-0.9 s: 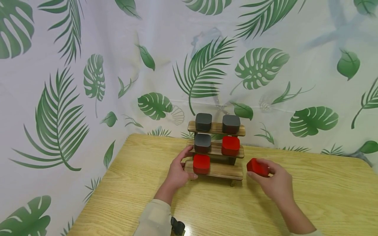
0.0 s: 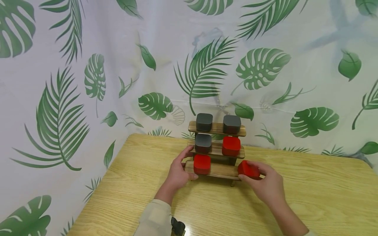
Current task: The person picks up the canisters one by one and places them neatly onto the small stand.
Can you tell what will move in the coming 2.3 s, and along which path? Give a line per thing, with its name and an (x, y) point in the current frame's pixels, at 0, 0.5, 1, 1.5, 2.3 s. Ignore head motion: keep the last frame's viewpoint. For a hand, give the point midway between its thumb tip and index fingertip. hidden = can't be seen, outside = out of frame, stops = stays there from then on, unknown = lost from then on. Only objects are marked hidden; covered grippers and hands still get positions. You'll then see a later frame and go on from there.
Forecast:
red square canister: (248, 170) (245, 170) (239, 170) (235, 169) (230, 168)
right hand: (245, 164) (241, 164) (235, 165) (231, 164) (226, 163)

